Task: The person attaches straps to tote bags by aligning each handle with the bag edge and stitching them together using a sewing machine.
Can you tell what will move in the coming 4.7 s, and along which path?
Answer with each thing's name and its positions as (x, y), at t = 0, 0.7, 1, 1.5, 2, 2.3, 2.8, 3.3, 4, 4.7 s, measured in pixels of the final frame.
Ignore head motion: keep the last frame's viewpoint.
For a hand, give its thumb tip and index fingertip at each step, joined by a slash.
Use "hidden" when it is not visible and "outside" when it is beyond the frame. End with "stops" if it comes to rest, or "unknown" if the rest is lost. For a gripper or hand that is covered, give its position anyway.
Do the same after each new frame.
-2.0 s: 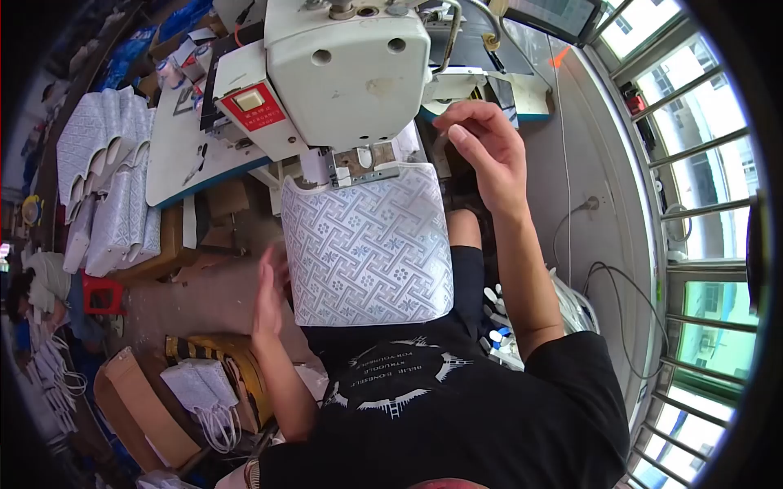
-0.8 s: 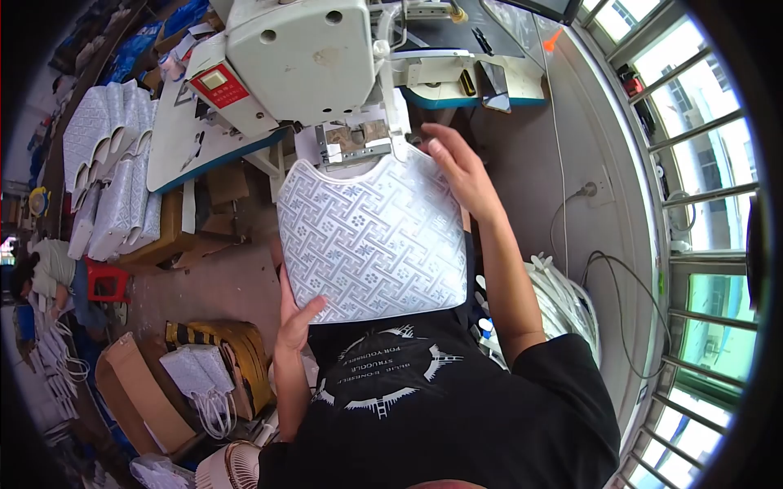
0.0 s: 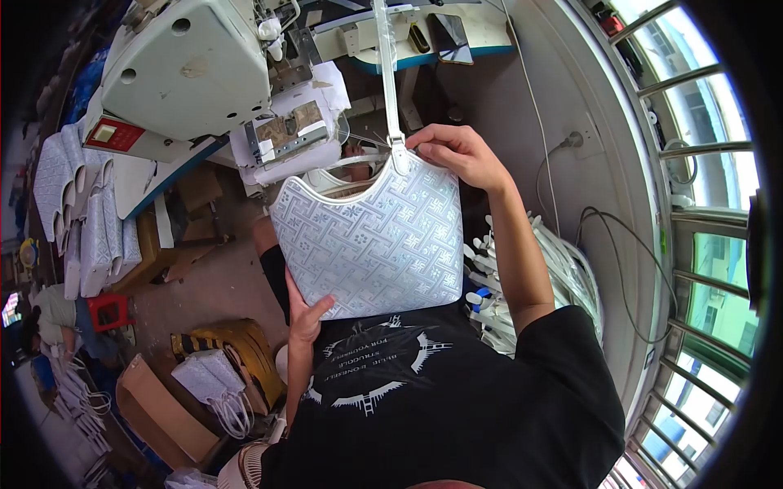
silver patterned tote bag: (372, 244) (370, 244) (370, 248) (367, 246) (352, 241) (333, 244) (335, 247) (335, 247) (335, 247) (373, 262)
white bag strap: (387, 61) (387, 61) (387, 61) (387, 61) (418, 41) (380, 220) (406, 148) (417, 108) (429, 107) (387, 52)
black thread snips: hidden hidden (460, 30) outside stops
right hand: (423, 149)/(407, 146) (439, 1)/outside (463, 26)/(452, 30) outside outside (422, 272)/(420, 248) (420, 113)/(431, 94) (420, 90)/(387, 61) (353, 184)/(344, 170) (294, 57)/(298, 47)

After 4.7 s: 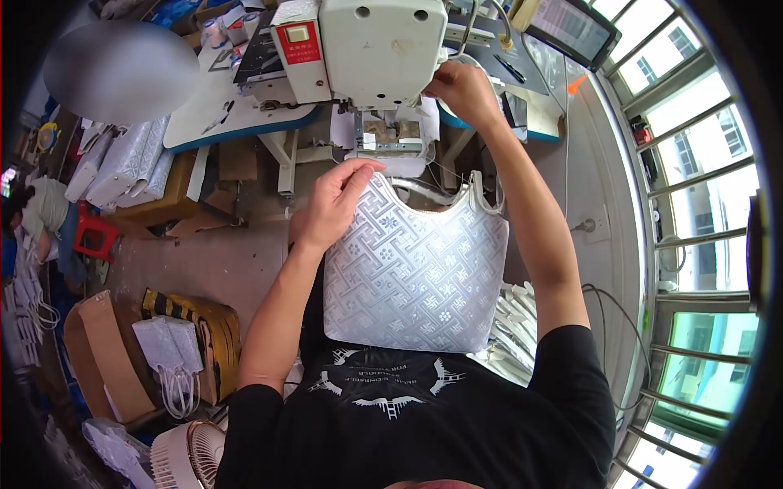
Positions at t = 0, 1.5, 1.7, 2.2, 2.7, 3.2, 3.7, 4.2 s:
silver patterned tote bag: (414, 271) (409, 260) (411, 261) (408, 262) (407, 259) (410, 251) (399, 240) (387, 238)
white bag strap: (487, 110) (500, 75) (497, 71) (495, 85) (509, 77) (509, 77) (509, 77) (493, 80)
left hand: (371, 169)/(379, 162) (396, 177)/(383, 160) (395, 177)/(380, 161) (393, 180)/(384, 160) (386, 180)/(383, 160) (355, 186)/(353, 167) (332, 156)/(325, 170) (326, 159)/(330, 168)
right hand: (422, 82)/(425, 76) (407, 113)/(396, 101) (420, 126)/(406, 113) (411, 141)/(397, 123) (428, 157)/(420, 153) (428, 183)/(429, 184) (432, 155)/(444, 135) (422, 104)/(428, 91)

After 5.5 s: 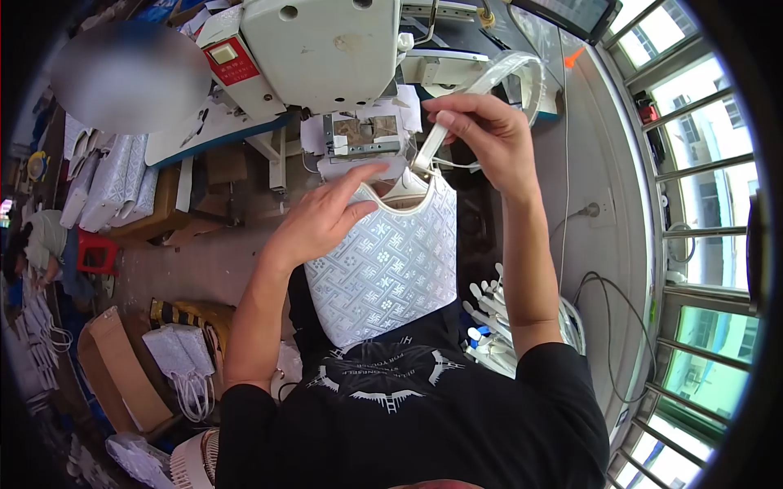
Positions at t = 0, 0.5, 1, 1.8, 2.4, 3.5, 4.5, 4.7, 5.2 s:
silver patterned tote bag: (385, 267) (382, 274) (385, 272) (381, 263) (401, 240) (389, 260) (390, 253) (391, 248) (401, 247)
white bag strap: (516, 64) (500, 55) (532, 83) (501, 20) (489, 78) (484, 51) (474, 58) (477, 54) (480, 66)
left hand: (378, 196)/(377, 183) (388, 211)/(379, 214) (384, 199)/(382, 197) (384, 188)/(372, 154) (386, 208)/(389, 174) (384, 189)/(364, 159) (383, 181)/(365, 157) stops
right hand: (443, 117)/(432, 103) (399, 131)/(393, 115) (409, 166)/(402, 150) (405, 65)/(405, 61) (433, 102)/(429, 101) (382, 103)/(370, 93) (435, 130)/(400, 123) (425, 132)/(391, 126) (433, 152)/(401, 132)

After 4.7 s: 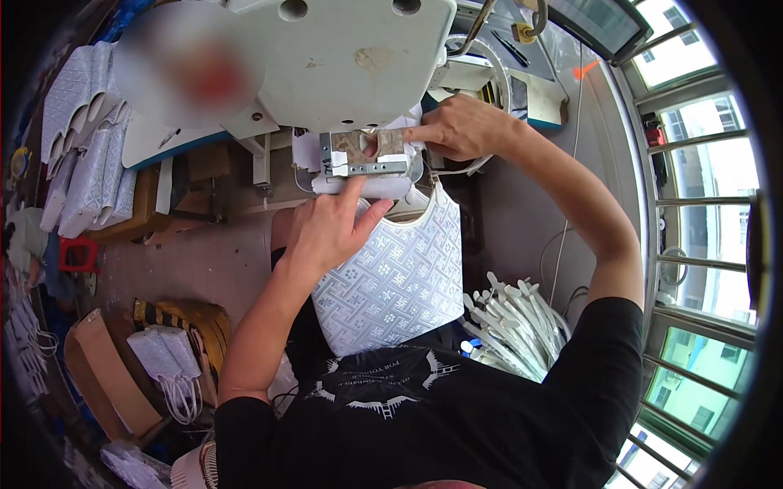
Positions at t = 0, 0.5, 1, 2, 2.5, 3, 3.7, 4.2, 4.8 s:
silver patterned tote bag: (391, 276) (403, 276) (397, 299) (378, 266) (367, 252) (373, 254) stops
white bag strap: (492, 61) (493, 74) (509, 74) stops
left hand: (384, 204)/(364, 171) (379, 204)/(359, 172) (376, 204)/(354, 176) (297, 197)/(296, 211) (299, 169)/(286, 188) (307, 168)/(304, 183) (309, 163)/(306, 173) (309, 162)/(310, 178) (308, 163)/(306, 179)
right hand: (431, 146)/(394, 138) (439, 168)/(405, 145) (399, 256)/(397, 242) (412, 188)/(421, 171) (411, 177)/(425, 156) (414, 178)/(427, 165) (410, 168)/(420, 161) (412, 162)/(429, 176) (414, 162)/(429, 177)

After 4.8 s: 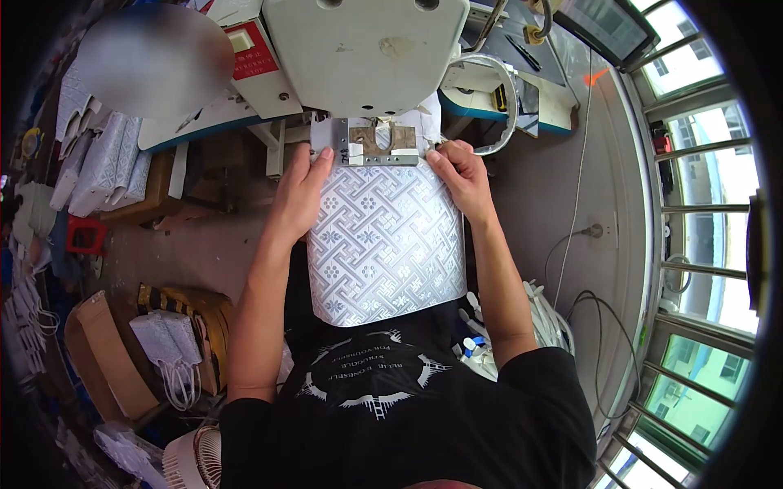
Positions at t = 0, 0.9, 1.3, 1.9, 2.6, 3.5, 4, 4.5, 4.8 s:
silver patterned tote bag: (387, 242) (436, 309) (407, 334) (396, 310) (402, 298) (361, 234) (358, 193) (279, 229) (217, 253)
white bag strap: (499, 71) (508, 63) (508, 58) (504, 61) (515, 68) (518, 71) (515, 73) (505, 76) (484, 138)
left hand: (325, 150)/(322, 166) (390, 161)/(380, 126) (397, 166)/(381, 129) (384, 167)/(374, 132) (381, 173)/(374, 143) (372, 166)/(369, 137) stops
right hand: (427, 155)/(441, 171) (407, 102)/(394, 84) (404, 112)/(394, 94) (404, 121)/(396, 106) (391, 124)/(385, 113) (384, 122)/(381, 109) (385, 120)/(376, 103) (396, 126)/(393, 111) (398, 129)/(414, 127)

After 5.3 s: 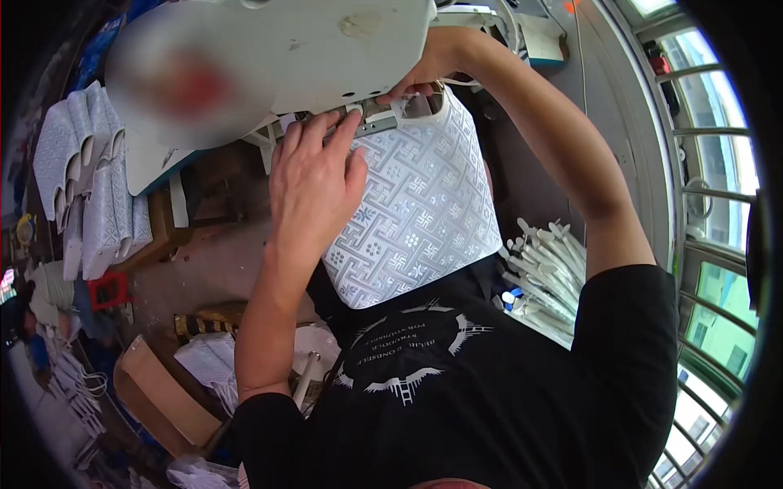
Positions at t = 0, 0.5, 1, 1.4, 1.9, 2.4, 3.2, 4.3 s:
silver patterned tote bag: (410, 205) (307, 241) (359, 333) outside outside (473, 285) (438, 258) (495, 338)
white bag strap: (504, 18) (486, 15) (466, 12) (468, 2) (468, 2) (468, 2) outside (484, 27)
left hand: (352, 156)/(347, 122) (360, 170)/(351, 125) (271, 278)/(243, 204) (414, 474)/outside (444, 478)/outside (356, 295)/(302, 253) (383, 317)/(316, 275) (405, 340)/(336, 292)
right hand: (382, 105)/(394, 97) (393, 97)/(403, 93) (393, 118)/(385, 108) (462, 126)/(447, 110) (487, 134)/(474, 125) (468, 114)/(468, 107) (451, 88)/(452, 84) (463, 170)/(464, 145)

